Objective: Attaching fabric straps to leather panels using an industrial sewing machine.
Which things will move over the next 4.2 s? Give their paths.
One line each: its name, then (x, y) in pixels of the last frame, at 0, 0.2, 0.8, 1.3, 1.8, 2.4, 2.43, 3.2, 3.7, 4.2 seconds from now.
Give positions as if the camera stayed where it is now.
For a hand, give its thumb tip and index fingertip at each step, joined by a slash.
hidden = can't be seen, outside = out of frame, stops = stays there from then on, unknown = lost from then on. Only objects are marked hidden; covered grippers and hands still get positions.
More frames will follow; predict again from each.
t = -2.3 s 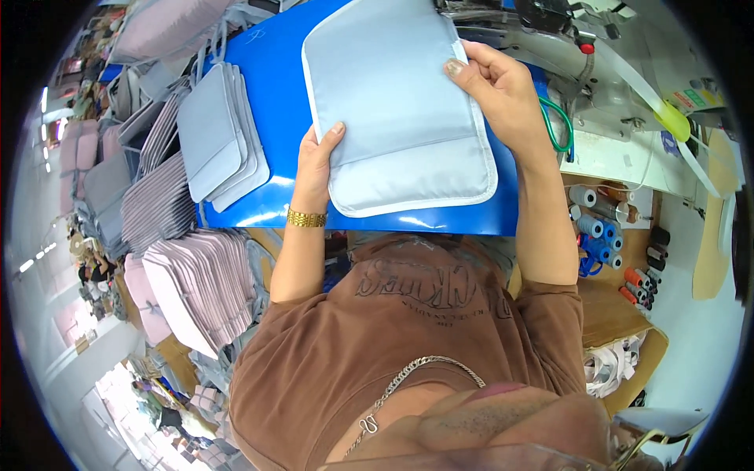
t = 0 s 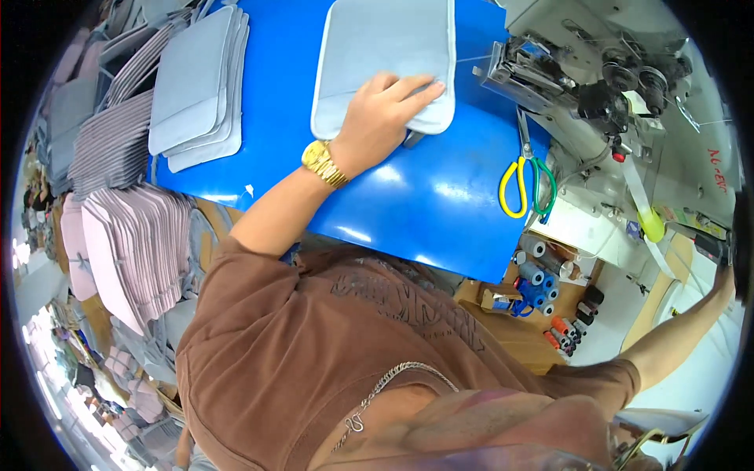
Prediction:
gray fabric panel with white edge binding: (384, 59) (383, 51) (366, 149) (406, 89) (339, 144) (315, 249) (322, 247) (338, 249) (314, 253) (365, 184)
pink fabric panel: (108, 264) (108, 264) (108, 264) (128, 228) (117, 227) (310, 290) (313, 291) (179, 214) (330, 236) (467, 256)
left hand: (398, 107)/(443, 86) (421, 97)/(459, 77) (381, 246)/(397, 209) (106, 227)/(98, 234) (70, 233)/(70, 230) (323, 188)/(323, 169) (330, 190)/(330, 171) (335, 205)/(329, 177) (334, 197)/(342, 171) (430, 101)/(431, 88)

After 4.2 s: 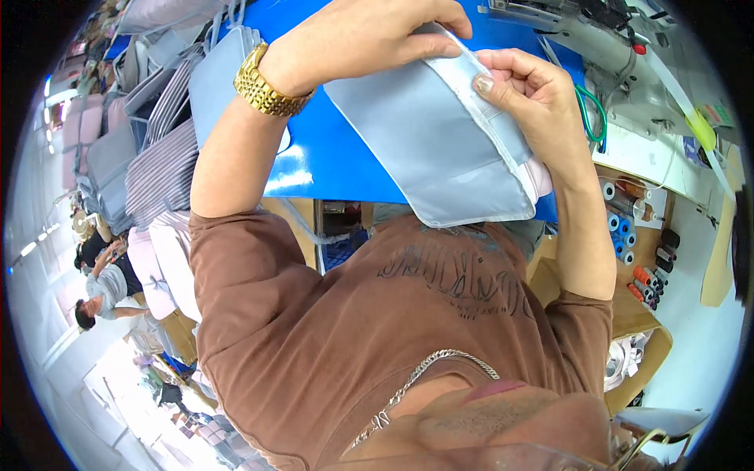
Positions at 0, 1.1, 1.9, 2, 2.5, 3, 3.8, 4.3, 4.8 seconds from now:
gray fabric panel with white edge binding: (418, 139) (445, 73) (430, 2) (429, 0) outside outside (375, 31) (395, 48) (415, 29)
pink fabric panel: (538, 177) (550, 116) (517, 29) (516, 31) (548, 25) (527, 30) (499, 96) (529, 90) (535, 56)
left hand: (455, 44)/(452, 33) outside (460, 48)/(449, 35) (458, 57)/(448, 43) (477, 43)/(504, 16) (476, 52)/(490, 39) (503, 7)/outside (490, 38)/(494, 20) (496, 115)/(495, 75)
right hand: (476, 83)/(471, 66) (506, 26)/(501, 18) (511, 27)/(504, 17) (510, 36)/(504, 24) (474, 39)/(492, 66) (454, 50)/(443, 66) (475, 25)/(469, 44) (480, 70)/(497, 84) (480, 102)/(476, 116)

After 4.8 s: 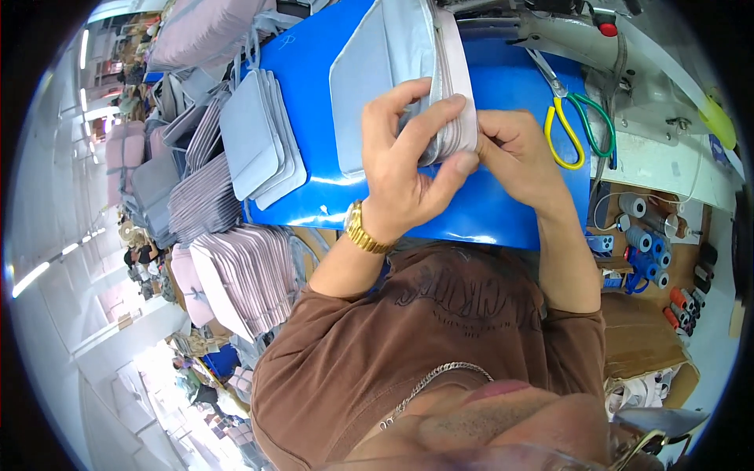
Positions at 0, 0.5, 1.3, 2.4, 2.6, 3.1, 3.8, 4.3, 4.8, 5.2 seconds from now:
gray fabric panel with white edge binding: (377, 73) (369, 34) (382, 4) (362, 103) (401, 171) (434, 163) (410, 99) (406, 55) (396, 7) (390, 21)
pink fabric panel: (465, 82) (461, 47) (457, 35) (419, 171) (462, 176) (502, 170) (490, 150) (489, 134) (461, 94) (450, 53)
left hand: (469, 147)/(460, 105) (464, 70)/(456, 53) (420, 61)/(438, 29) (460, 25)/(452, 19) (463, 28)/(452, 27) (452, 45)/(450, 28) (434, 212)/(462, 186) (443, 141)/(472, 121) (441, 67)/(460, 48) (421, 73)/(410, 62)
right hand: (455, 134)/(459, 148) (458, 82)/(451, 103) (437, 50)/(453, 73) (445, 54)/(441, 78) (452, 50)/(459, 76) (470, 63)/(467, 56) (475, 117)/(476, 78) (469, 72)/(454, 37) (462, 60)/(449, 35) (456, 85)/(452, 69)

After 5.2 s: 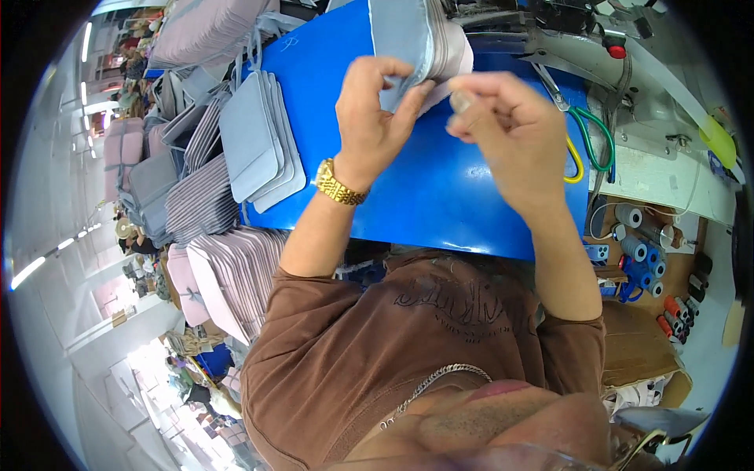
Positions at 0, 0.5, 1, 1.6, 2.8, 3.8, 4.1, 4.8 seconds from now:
gray fabric panel with white edge binding: (398, 29) (374, 22) (390, 26) (358, 48) (394, 75) (377, 28) (375, 28) (385, 32)
pink fabric panel: (457, 65) (451, 59) (468, 60) hidden (485, 101) (465, 48) (472, 53) (471, 55)
left hand: (426, 83)/(416, 72) (417, 69)/(439, 33) (434, 96)/(460, 72) (454, 50)/(463, 31) (482, 163)/(476, 118) (439, 67)/(425, 54) (456, 73)/(448, 54) (432, 87)/(455, 60)
right hand: (462, 97)/(458, 81) (452, 77)/(444, 84) (431, 78)/(412, 101) (440, 51)/(421, 76) (469, 149)/(471, 164) (455, 57)/(458, 79) (432, 86)/(415, 91) (438, 70)/(417, 93)

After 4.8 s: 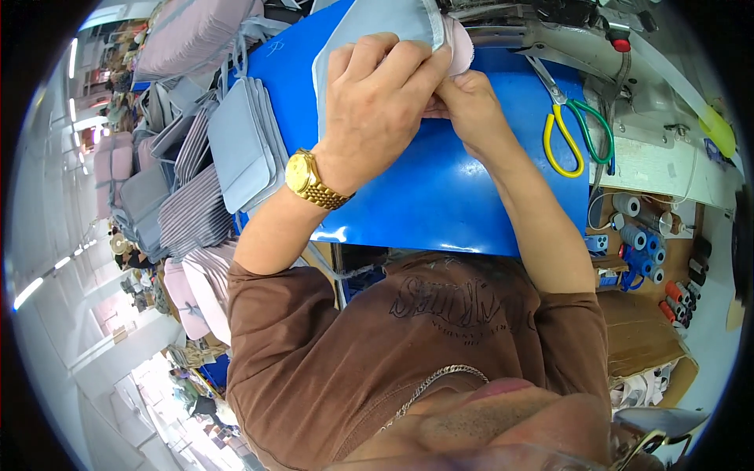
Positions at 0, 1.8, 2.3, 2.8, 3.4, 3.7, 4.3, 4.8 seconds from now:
gray fabric panel with white edge binding: (371, 29) (435, 135) (434, 131) (433, 118) (427, 66) (413, 49) (406, 55) (393, 40)
left hand: (423, 85)/(446, 55) outside (394, 19)/(390, 21) (461, 85)/(442, 102) (439, 5)/(430, 26) (472, 26)/(452, 50) (473, 35)/(449, 62) (458, 57)/(449, 66)
right hand: (428, 66)/(407, 91) (463, 53)/(475, 75) (582, 51)/(570, 52) (467, 87)/(463, 50) (557, 89)/(546, 60) unknown

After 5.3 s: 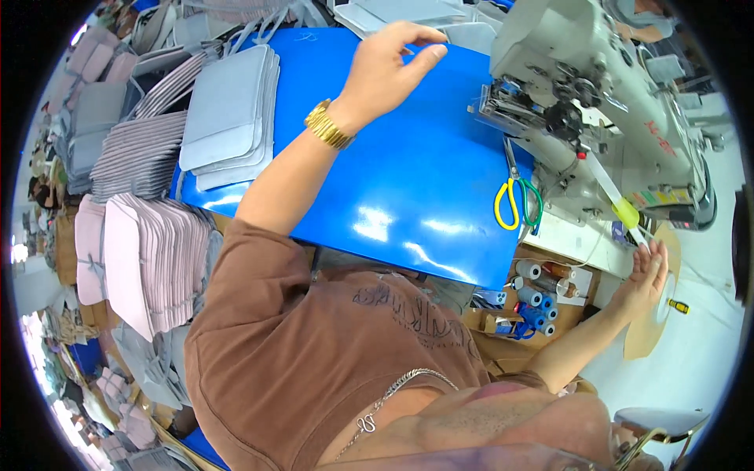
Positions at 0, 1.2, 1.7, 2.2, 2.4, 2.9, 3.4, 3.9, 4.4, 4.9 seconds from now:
pink zipper strap loop: hidden (544, 412) (577, 427) (586, 374) (589, 303) (399, 188) (422, 180) (451, 145) (458, 143) (431, 155)
gray fabric panel with pocket: (223, 106) (223, 106) (223, 106) (223, 106) (223, 106) (223, 106) (223, 106) (223, 106) (224, 118) (316, 178)
left hand: (440, 57)/(439, 44) (390, 174)/(390, 169) (391, 175)/(392, 171) (409, 184)/(414, 177) (480, 183)/(505, 174) (452, 123)/(457, 122) (433, 71)/(433, 64) (359, 117)/(358, 113) (243, 150)/(245, 141) (389, 230)/(395, 224)
right hand: (659, 260)/(660, 245) (547, 402)/(541, 402) (596, 429)/(591, 433) unknown

